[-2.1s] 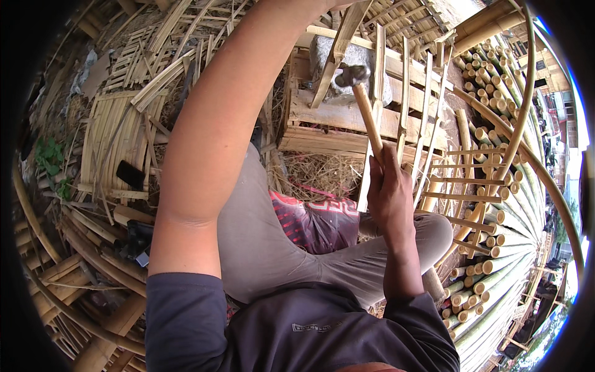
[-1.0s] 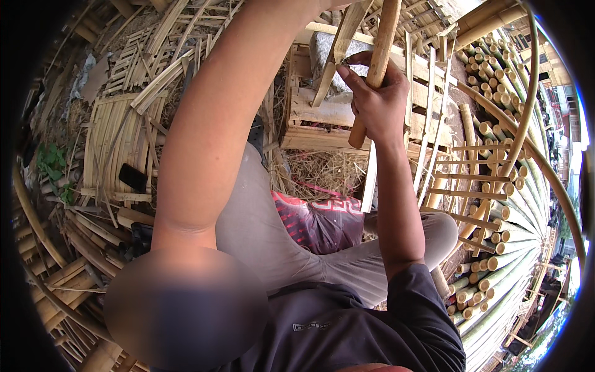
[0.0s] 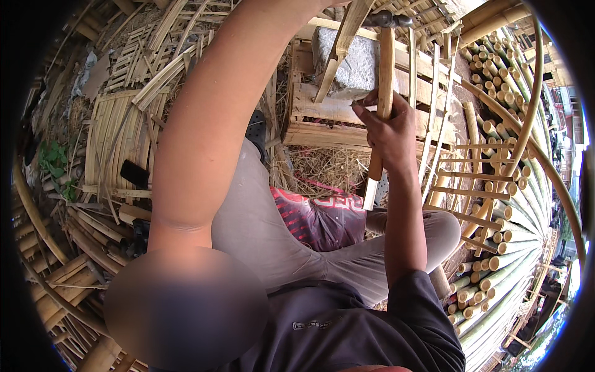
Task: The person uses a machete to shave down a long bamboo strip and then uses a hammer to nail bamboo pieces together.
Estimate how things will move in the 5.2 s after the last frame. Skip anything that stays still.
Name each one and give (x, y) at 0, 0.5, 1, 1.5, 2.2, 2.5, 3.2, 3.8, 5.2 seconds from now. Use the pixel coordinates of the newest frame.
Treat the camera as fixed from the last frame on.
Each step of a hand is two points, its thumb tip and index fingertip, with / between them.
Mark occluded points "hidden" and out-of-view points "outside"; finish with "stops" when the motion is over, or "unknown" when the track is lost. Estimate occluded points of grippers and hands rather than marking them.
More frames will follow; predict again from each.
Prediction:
ball-peen hammer with wooden handle: (386, 74) (389, 127) (379, 122) (384, 130) (463, 122) (358, 132) (407, 133) (368, 151) (439, 159)
split bamboo strip: (341, 45) (352, 50) (349, 50) (352, 48) (344, 46) (347, 42) (245, 84) (294, 104) (408, 41)
right hand: (356, 108)/(365, 105) (373, 157)/(370, 164) (369, 161)/(377, 165) (376, 167)/(383, 166) (411, 152)/(409, 146) (360, 166)/(367, 171) (367, 159)/(378, 169) (326, 194)/(345, 186) (434, 186)/(422, 203)

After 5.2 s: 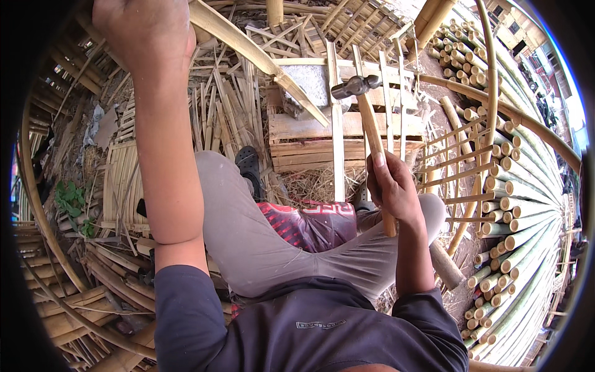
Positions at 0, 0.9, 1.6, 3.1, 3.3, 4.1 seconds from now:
ball-peen hammer with wooden handle: (372, 133) (375, 163) (340, 77) (323, 117) (348, 75) (311, 106)
split bamboo strip: (265, 63) (283, 59) (286, 57) (285, 58) (273, 58) (265, 56)
right hand: (374, 155)/(372, 174) (376, 180)/(374, 195) (350, 100)/(353, 93) (337, 135)/(344, 134) (349, 109)/(355, 109) (325, 125)/(333, 123)

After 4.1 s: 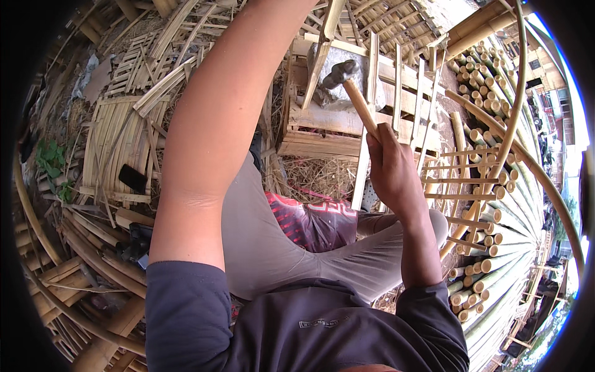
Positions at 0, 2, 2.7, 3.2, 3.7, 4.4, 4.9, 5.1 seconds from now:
ball-peen hammer with wooden handle: (362, 107) (389, 51) (341, 67) (339, 79) (339, 83) (325, 113) (316, 107) (313, 125)
split bamboo strip: (327, 33) (306, 21) (306, 17) (309, 18) (313, 21) (306, 19) (299, 19) (292, 20)
right hand: (374, 134)/(380, 133) (377, 90)/(381, 96) (347, 98)/(355, 98) (348, 109)/(357, 111) (347, 107)/(354, 111) (332, 134)/(338, 133) (326, 129)/(332, 130) (322, 150)/(329, 150)

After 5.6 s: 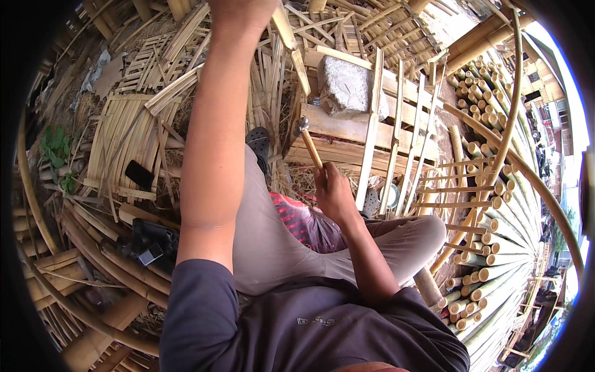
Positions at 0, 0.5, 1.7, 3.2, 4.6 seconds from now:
ball-peen hammer with wooden handle: (312, 151) (321, 131) (371, 185) (403, 203) (389, 199)
split bamboo strip: (288, 39) (189, 58) (348, 119) (395, 138) (378, 138)
right hand: (317, 170)/(322, 171) (322, 153)/(330, 151) (347, 202)/(357, 195) (384, 208)/(388, 208) (370, 207)/(376, 203)

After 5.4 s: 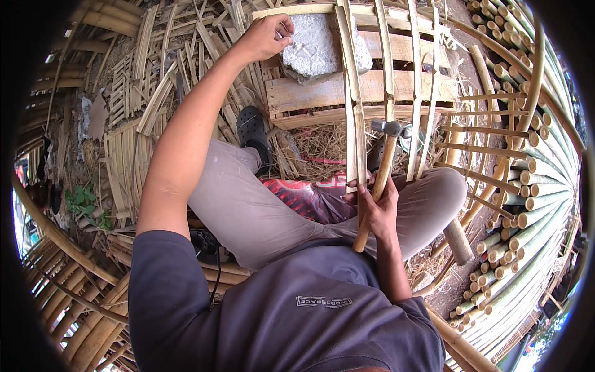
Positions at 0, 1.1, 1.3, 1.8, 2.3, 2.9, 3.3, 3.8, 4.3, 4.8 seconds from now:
ball-peen hammer with wooden handle: (383, 172) (342, 126) (340, 125) (345, 124) (340, 125) (340, 126) (345, 126) (348, 128) (355, 131) (355, 131)
split bamboo strip: (356, 95) (319, 59) (316, 58) (323, 56) (313, 58) (312, 58) (317, 57) (316, 58) (324, 61) (315, 34)
small metal nail: (281, 35) (270, 20) (271, 15) (267, 12) hidden hidden hidden hidden hidden hidden
left hand: (290, 39)/(290, 35) (278, 20)/(275, 15) (278, 16)/(275, 12) (282, 5)/(280, 6) outside outside (187, 55)/(182, 57) (168, 85)/(166, 87) (179, 77)/(182, 76) (171, 78)/(185, 77)
right hand: (361, 185)/(369, 178) (319, 133)/(328, 129) (316, 134)/(326, 126) (318, 133)/(329, 127) (315, 136)/(327, 132) (314, 138)/(327, 134) (320, 135)/(330, 134) (323, 136)/(333, 134) (328, 135)/(337, 131) (334, 136)/(343, 137)

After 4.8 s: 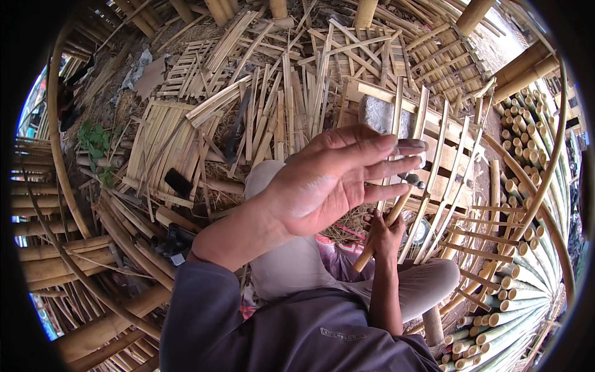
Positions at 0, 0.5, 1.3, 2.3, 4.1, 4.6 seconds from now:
ball-peen hammer with wooden handle: (394, 212) (396, 210) (389, 207) (386, 209) stops
split bamboo strip: (395, 126) (392, 148) (389, 145) (386, 149) stops
left hand: (372, 132)/(389, 143) (347, 115)/(356, 118) (395, 93)/(390, 89) (398, 95)/(393, 90) stops
right hand: (377, 210)/(383, 214) (378, 211)/(383, 214) (369, 207)/(375, 209) (366, 213)/(373, 211) (362, 209)/(371, 210) (361, 209)/(370, 209)

